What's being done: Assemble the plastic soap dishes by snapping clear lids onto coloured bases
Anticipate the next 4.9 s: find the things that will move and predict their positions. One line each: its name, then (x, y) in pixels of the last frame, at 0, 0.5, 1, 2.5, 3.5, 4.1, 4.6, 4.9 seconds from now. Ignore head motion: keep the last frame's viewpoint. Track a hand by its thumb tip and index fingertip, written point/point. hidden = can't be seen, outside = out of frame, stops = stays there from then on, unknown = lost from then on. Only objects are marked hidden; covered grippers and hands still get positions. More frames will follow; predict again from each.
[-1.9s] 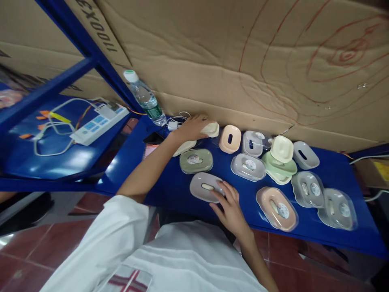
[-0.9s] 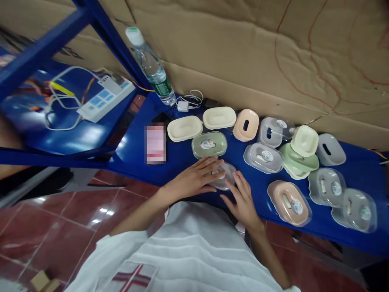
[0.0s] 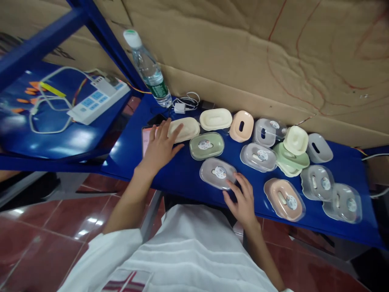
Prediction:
grey soap dish base: (218, 174) (218, 172) (224, 167) (226, 157) stops
clear lid with sticker: (219, 173) (219, 171) (224, 166) (227, 154) stops
cream soap dish tray: (184, 129) (190, 114) (198, 151) (222, 181) hidden hidden hidden hidden
peach soap dish base: (241, 127) (241, 127) (241, 127) (243, 192) (209, 184) (211, 183) (214, 185) (210, 182)
clear lid with sticker: hidden (193, 123) (193, 123) (193, 123) (193, 123) (187, 122) (213, 182) (211, 179)
left hand: (183, 146)/(183, 128) (182, 125)/(183, 120) (177, 166)/(181, 162) (214, 197)/(218, 186) (186, 143)/(194, 131) (185, 135)/(186, 120) (198, 196)/(212, 184) (202, 197)/(210, 182)
right hand: (226, 192)/(224, 181) (227, 189)/(225, 179) (230, 184)/(229, 173) (247, 216)/(244, 204) (222, 198)/(213, 190) (223, 197)/(214, 191) (226, 197)/(228, 182) (223, 198)/(224, 184)

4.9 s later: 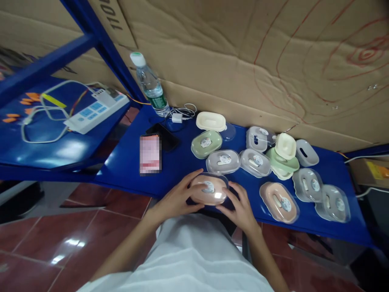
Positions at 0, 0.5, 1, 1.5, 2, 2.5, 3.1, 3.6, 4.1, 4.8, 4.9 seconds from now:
peach soap dish base: (208, 191) (208, 193) (193, 188) (193, 179) (202, 162) (205, 153) stops
clear lid with sticker: (208, 187) (208, 191) (192, 186) (192, 177) (202, 161) (206, 150) stops
cream soap dish tray: (211, 122) (211, 122) (211, 122) (218, 125) (236, 126) (235, 144) (220, 187) (226, 190) (224, 175) stops
clear lid with sticker: (227, 132) (227, 132) (230, 133) (234, 133) (237, 134) (240, 152) (223, 171) (211, 177) (194, 178) (190, 175) (189, 175)
left hand: (200, 206)/(208, 190) (200, 206)/(206, 189) (186, 200)/(187, 186) (188, 191)/(188, 177) (200, 173)/(198, 159) (211, 173)/(210, 158) (212, 213)/(211, 185) (206, 200)/(212, 182) (192, 195)/(197, 187) (200, 193)/(211, 183) (203, 195)/(215, 186)
right hand: (221, 207)/(222, 192) (220, 206)/(218, 194) (224, 147)/(219, 134) (226, 144)/(225, 128) (245, 137)/(248, 132) (246, 149)/(247, 140) (231, 201)/(226, 192) (234, 199)/(237, 191) (259, 206)/(257, 199) (287, 170)/(283, 166) (287, 169)/(285, 167)

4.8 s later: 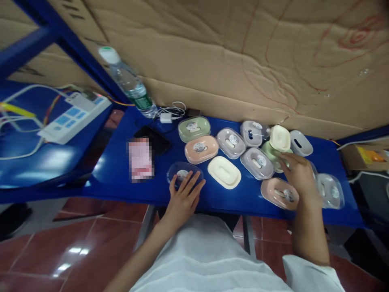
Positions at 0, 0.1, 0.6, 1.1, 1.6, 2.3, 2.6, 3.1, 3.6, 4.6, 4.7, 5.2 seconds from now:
clear lid with sticker: (184, 175) (183, 175) (185, 175) (182, 176) (185, 175) (174, 169) (174, 169) (176, 169) (183, 177) (212, 176) (212, 177) (205, 176)
green soap dish base: (272, 152) (272, 152) (270, 151) (206, 181) (223, 170) (218, 168) (218, 169) (218, 174) (217, 177) (212, 176) (212, 177) (205, 178)
left hand: (197, 192)/(207, 181) (200, 193)/(212, 183) (198, 189)/(205, 180) (143, 157)/(138, 148) (185, 189)/(184, 173) (150, 165)/(135, 150) (151, 160)/(138, 147) (183, 186)/(187, 170) (184, 191)/(191, 173) (206, 190)/(215, 177) (204, 191)/(214, 179) (200, 192)/(204, 179)
right hand: (282, 161)/(279, 157) (283, 160)/(280, 158) (287, 160)/(286, 152) (239, 200)/(233, 189) (228, 190)/(225, 179) (220, 186)/(214, 176) (219, 186)/(215, 176) (220, 191)/(212, 181) (217, 191)/(211, 186) (221, 190)/(218, 176) (221, 190)/(217, 177) (280, 169)/(279, 159)

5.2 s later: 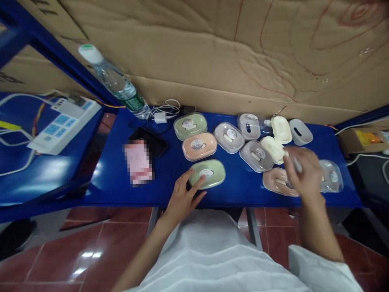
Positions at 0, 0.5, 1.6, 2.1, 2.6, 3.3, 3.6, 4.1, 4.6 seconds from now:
clear lid with sticker: (206, 174) (204, 177) (186, 174) (186, 173) (197, 160) (196, 129) stops
green soap dish base: (207, 175) (204, 179) (186, 176) (187, 176) (198, 163) (197, 132) stops
cream soap dish tray: (281, 130) (279, 125) (225, 181) (222, 180) (222, 180) (231, 178) (206, 189) (192, 190) hidden
grey soap dish base: (249, 127) (249, 127) (249, 127) (249, 125) (263, 124) (243, 164) (232, 188) (226, 176) (202, 182)
left hand: (202, 189)/(205, 176) (196, 192)/(202, 181) (218, 208)/(226, 198) (180, 191)/(180, 181) (190, 177)/(187, 163) (217, 196)/(221, 186) (193, 191)/(194, 193) (184, 202)/(186, 193) (193, 197)/(193, 179)
right hand: (280, 160)/(278, 149) (275, 134)/(276, 133) (249, 137)/(247, 136) (246, 137)/(247, 134) (284, 114)/(274, 120) unknown

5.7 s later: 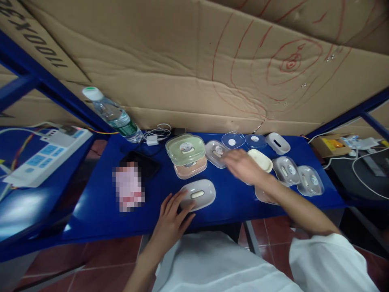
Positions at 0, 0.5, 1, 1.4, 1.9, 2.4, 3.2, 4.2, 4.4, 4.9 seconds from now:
grey soap dish base: (198, 195) (196, 196) (201, 194) (197, 194) (196, 192) (216, 180) (227, 139) stops
clear lid with sticker: (233, 140) (236, 143) (199, 189) (195, 192) (196, 189) (217, 178) (228, 137) stops
cream soap dish tray: (261, 160) (261, 160) (261, 160) (261, 160) (261, 160) (261, 160) (261, 160) (259, 148) (209, 200) (201, 195)
peach soap dish with lid: (265, 195) (265, 195) (265, 195) (265, 195) (265, 195) (265, 195) (265, 195) (265, 195) (265, 195) (269, 182)
left hand: (190, 212)/(195, 203) (193, 215)/(191, 200) (202, 209)/(207, 193) (195, 208)/(203, 193) (192, 206)/(197, 191) (204, 197)/(202, 182) (183, 196)/(184, 187) (202, 212)/(205, 199) (207, 216)/(216, 204) (199, 211)/(207, 203)
right hand: (227, 166)/(220, 165) (237, 155)/(237, 155) (209, 202)/(214, 188) (207, 205)/(200, 192) (208, 204)/(200, 192) (229, 193)/(224, 180) (246, 151)/(244, 138) (259, 162)/(257, 160) (229, 207)/(220, 203) (248, 193)/(248, 178)

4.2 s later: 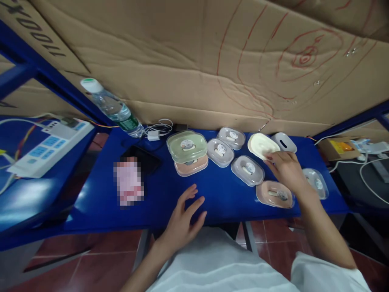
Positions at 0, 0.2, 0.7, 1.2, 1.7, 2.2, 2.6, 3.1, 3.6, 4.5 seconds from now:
clear lid with sticker: (188, 145) (188, 145) (188, 145) (188, 145) (188, 145) (188, 145) (188, 145) (188, 145) (188, 145) (191, 132)
cream soap dish tray: (264, 148) (209, 199) (201, 194) (185, 203) (203, 204) hidden hidden hidden hidden hidden
grey soap dish base: (284, 143) (284, 143) (284, 143) (280, 141) (216, 190) (201, 193) (201, 194) (200, 196) (195, 196) (204, 190)
clear lid with sticker: (258, 139) (258, 139) (258, 139) (258, 139) (258, 139) (258, 139) (256, 139) (201, 191) (195, 193) (203, 187)
peach soap dish with lid: (275, 194) (275, 194) (271, 184) (266, 176) stops
left hand: (201, 211)/(205, 198) (207, 215)/(215, 204) (198, 209)/(206, 201) (179, 218)/(182, 203) (203, 207)/(206, 187) (193, 208)/(195, 199) (192, 208)/(195, 199) (197, 223)/(193, 200) (191, 209)/(190, 195) (191, 143)/(190, 124)
right hand: (262, 163)/(261, 160) (229, 207)/(220, 203) (249, 193)/(250, 178) (275, 138)/(276, 141) (220, 206)/(212, 201) (211, 208)/(196, 203) (255, 144)/(257, 135) (220, 202)/(215, 186) (203, 208)/(191, 197) (209, 147)/(204, 126)

